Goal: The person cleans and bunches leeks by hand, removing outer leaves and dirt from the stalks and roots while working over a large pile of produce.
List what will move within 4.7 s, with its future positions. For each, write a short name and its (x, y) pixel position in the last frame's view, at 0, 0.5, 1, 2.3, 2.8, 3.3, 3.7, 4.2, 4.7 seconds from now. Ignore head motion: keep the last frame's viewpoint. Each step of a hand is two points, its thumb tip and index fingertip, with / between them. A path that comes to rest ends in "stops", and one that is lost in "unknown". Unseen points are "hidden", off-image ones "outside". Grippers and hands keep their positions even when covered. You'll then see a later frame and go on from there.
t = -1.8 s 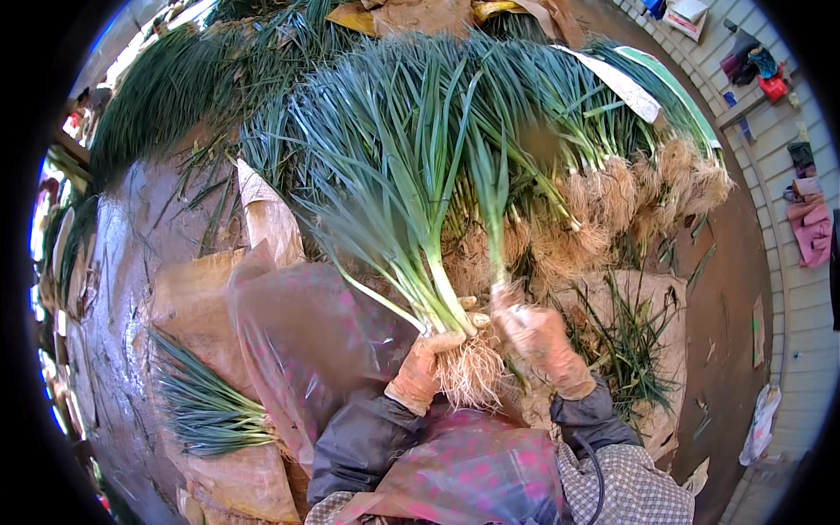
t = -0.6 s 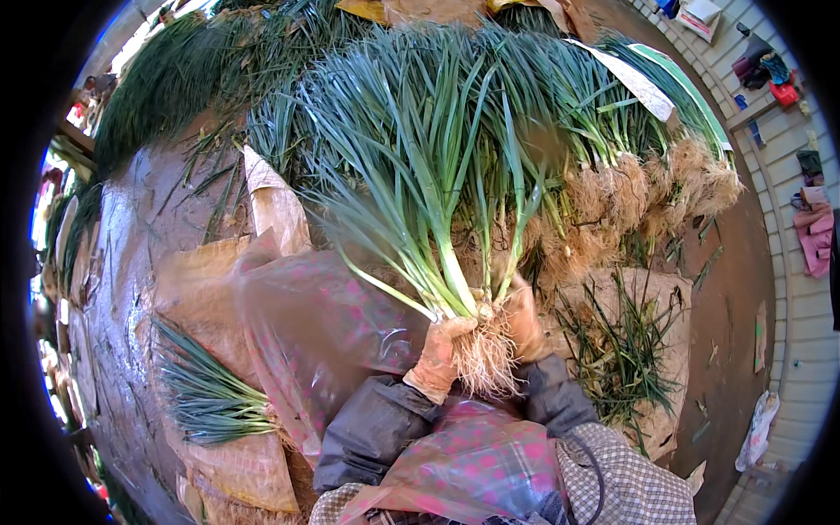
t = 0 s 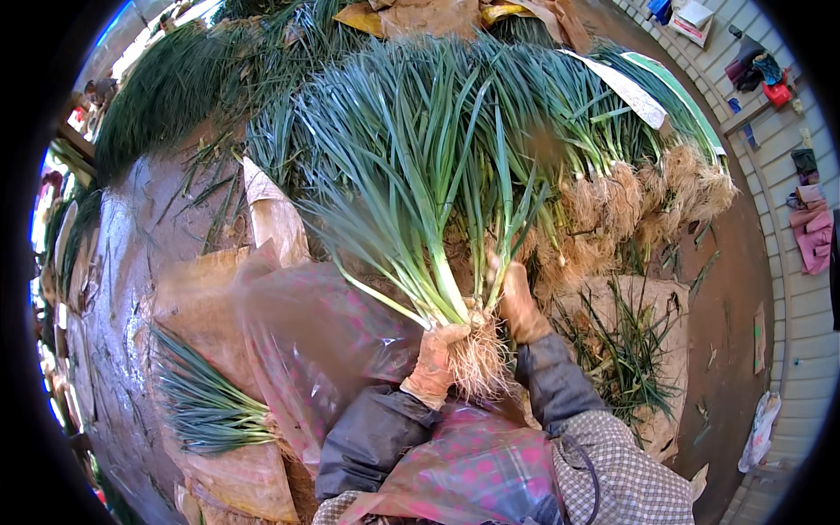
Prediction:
bunch of leeks: (420, 239) (429, 244) (412, 212) (418, 228) (398, 218) (413, 237) (416, 244) stops
left hand: (464, 332)/(472, 304) (470, 330)/(480, 314) (454, 330)/(462, 309) (461, 324)/(467, 297) (451, 326)/(454, 301) (456, 334)/(465, 307) (470, 339)/(479, 326) (457, 347)/(479, 330) (473, 350)/(496, 324)
right hand: (489, 256)/(479, 257) (549, 384)/(555, 364) (471, 264)/(483, 276) (532, 304)/(537, 299) (484, 282)/(480, 296) (518, 316)/(509, 307) (483, 292)/(490, 299) (523, 282)/(516, 292) (505, 273)/(520, 241)

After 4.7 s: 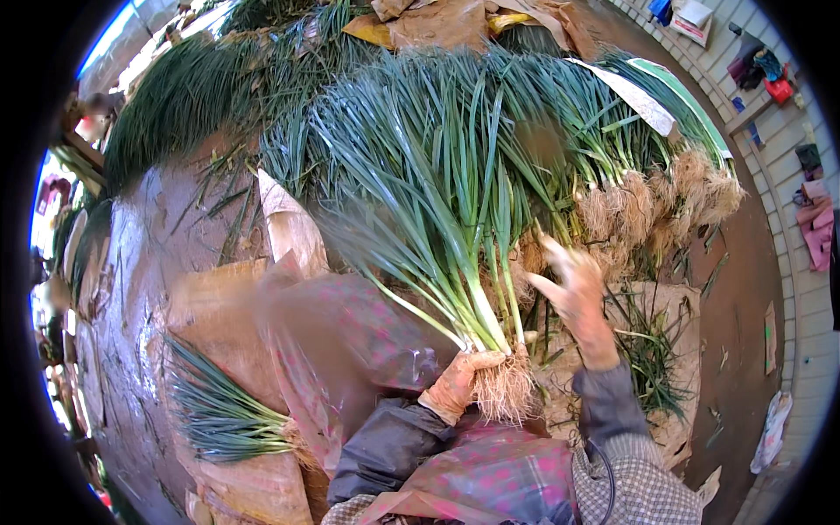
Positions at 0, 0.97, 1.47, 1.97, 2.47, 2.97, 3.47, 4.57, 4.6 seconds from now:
bunch of leeks: (444, 260) (437, 246) (420, 242) (416, 249) (416, 244) (416, 248) (422, 250) stops
left hand: (501, 358)/(522, 332) (511, 332)/(519, 314) (483, 327)/(489, 306) (466, 333)/(471, 309) (468, 331)/(474, 307) (469, 334)/(477, 311) (481, 340)/(504, 322) (485, 349)/(500, 322) (486, 349)/(501, 322)
right hand: (529, 282)/(544, 251) (519, 278)/(518, 277) (501, 290)/(498, 280) (552, 340)/(549, 333) (507, 338)/(507, 336) (518, 319)/(511, 316) (504, 272)/(515, 269) (561, 285)/(567, 281) (553, 278)/(562, 272)

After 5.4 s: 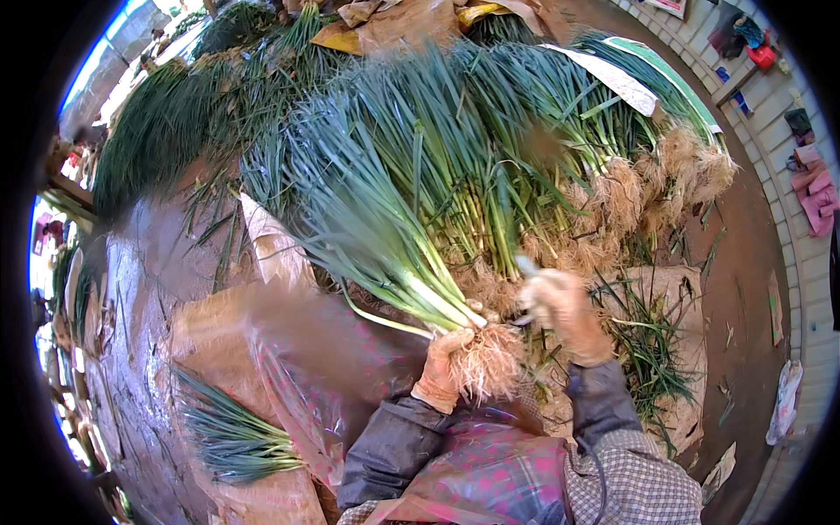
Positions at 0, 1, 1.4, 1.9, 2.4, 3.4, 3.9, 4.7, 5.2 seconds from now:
bunch of leeks: (394, 252) (400, 274) (394, 273) (387, 283) (386, 283) (386, 274) (381, 274) (382, 274) (386, 269)
leek with long roots: hidden (494, 257) (493, 258) (543, 158) (533, 185) stops
wilted leek leaf: hidden hidden hidden hidden hidden (489, 269) (561, 314) hidden hidden
left hand: (468, 335)/(479, 309) (474, 353)/(484, 327) (465, 350)/(473, 326) (458, 354)/(466, 324) (451, 353)/(459, 324) (447, 349)/(458, 328) (447, 360)/(461, 332) (453, 365)/(461, 342) (455, 365)/(464, 339)
right hand: (545, 281)/(539, 296) (514, 327)/(512, 327) (491, 296)/(488, 299) (568, 197)/(566, 199) (479, 313)/(491, 300) (484, 300)/(483, 295) (607, 309)/(601, 316) (533, 151)/(529, 157) (670, 231)/(685, 228)

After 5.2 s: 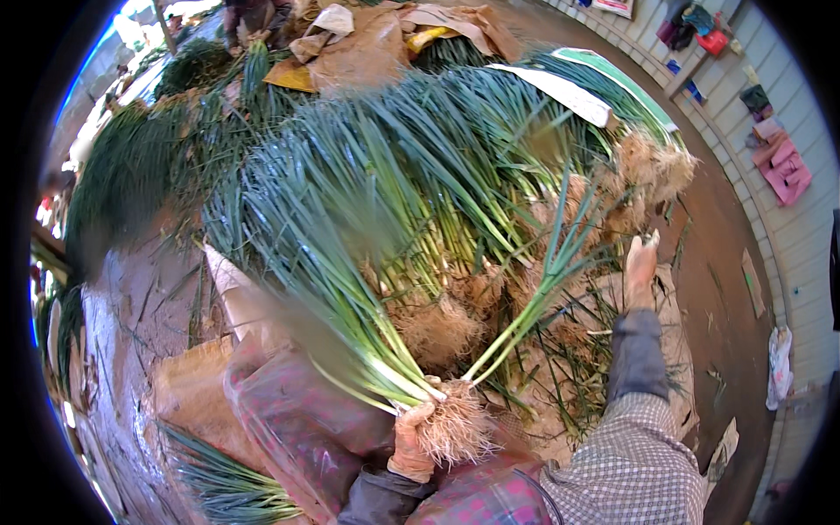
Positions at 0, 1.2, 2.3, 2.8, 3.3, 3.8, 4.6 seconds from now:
bunch of leeks: (352, 322) (372, 340) (364, 320) (357, 322) (351, 318) (346, 319) (344, 326)
leek with long roots: (483, 217) hidden (497, 164) (449, 263) (446, 272) (438, 273) (439, 286)
left hand: (433, 408)/(438, 381) (454, 435)/(461, 417) (447, 421)/(460, 392) (436, 388)/(445, 359) (416, 389)/(431, 361) (409, 394)/(420, 361) (421, 390)/(433, 364)
right hand: (637, 237)/(651, 231) (478, 92)/(467, 107) (526, 219)/(545, 210) (460, 312)/(461, 270) (528, 378)/(522, 367) (440, 299)/(426, 300) (527, 375)/(529, 338)

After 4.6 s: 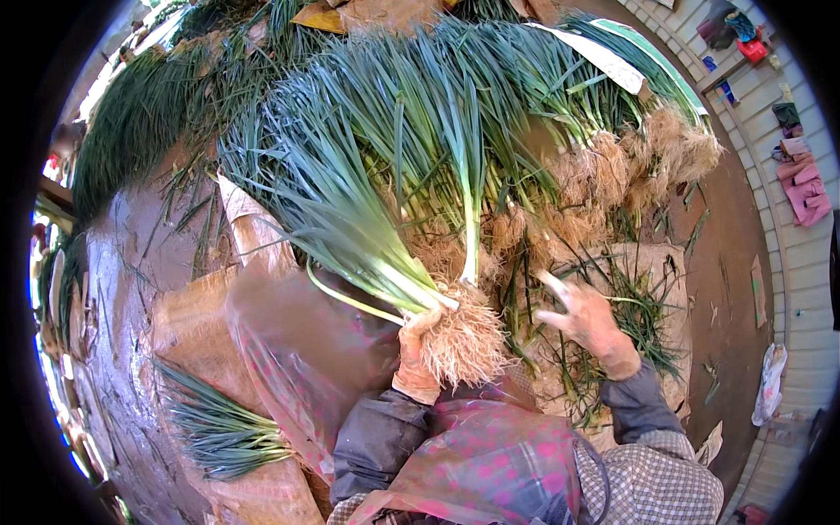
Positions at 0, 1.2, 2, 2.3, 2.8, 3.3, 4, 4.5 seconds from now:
leek with long roots: (469, 203) (470, 198) (470, 201) (474, 203) (475, 205) (469, 200) (474, 206) (447, 192)
left hand: (434, 318)/(449, 292) (442, 320)/(448, 292) (440, 320)/(448, 294) (446, 318)/(461, 295) (445, 318)/(458, 305) (445, 320)/(453, 303) (449, 318)/(456, 297) (451, 326)/(459, 301)
right hand: (541, 321)/(546, 283) (485, 258)/(469, 266) (482, 257)/(484, 259) (506, 307)/(499, 311) (495, 286)/(489, 289) (468, 298)/(464, 287) (526, 288)/(506, 286) (460, 268)/(467, 265)

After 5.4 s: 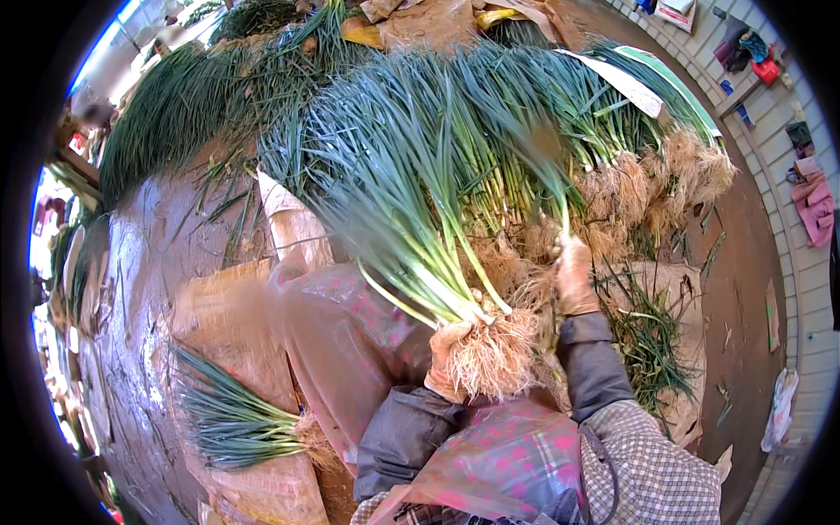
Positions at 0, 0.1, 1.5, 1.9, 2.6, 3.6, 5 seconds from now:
bunch of leeks: (413, 249) (407, 249) (427, 236) (422, 236) (423, 239) (412, 246) (425, 240)
thin leek: (549, 177) (503, 192) hidden hidden hidden hidden hidden
slender leek: hidden hidden hidden (541, 184) (541, 184) (490, 233) hidden
left hand: (465, 327)/(481, 299) (468, 322)/(483, 298) (485, 330)/(502, 300) (469, 324)/(490, 294) (460, 323)/(482, 287) (455, 324)/(474, 291) (464, 330)/(488, 286)
right hand: (567, 229)/(555, 231) (519, 257)/(512, 262) (513, 320)/(496, 305) (548, 221)/(565, 212) (576, 312)/(583, 304) (548, 298)/(555, 323) (533, 230)/(548, 221)

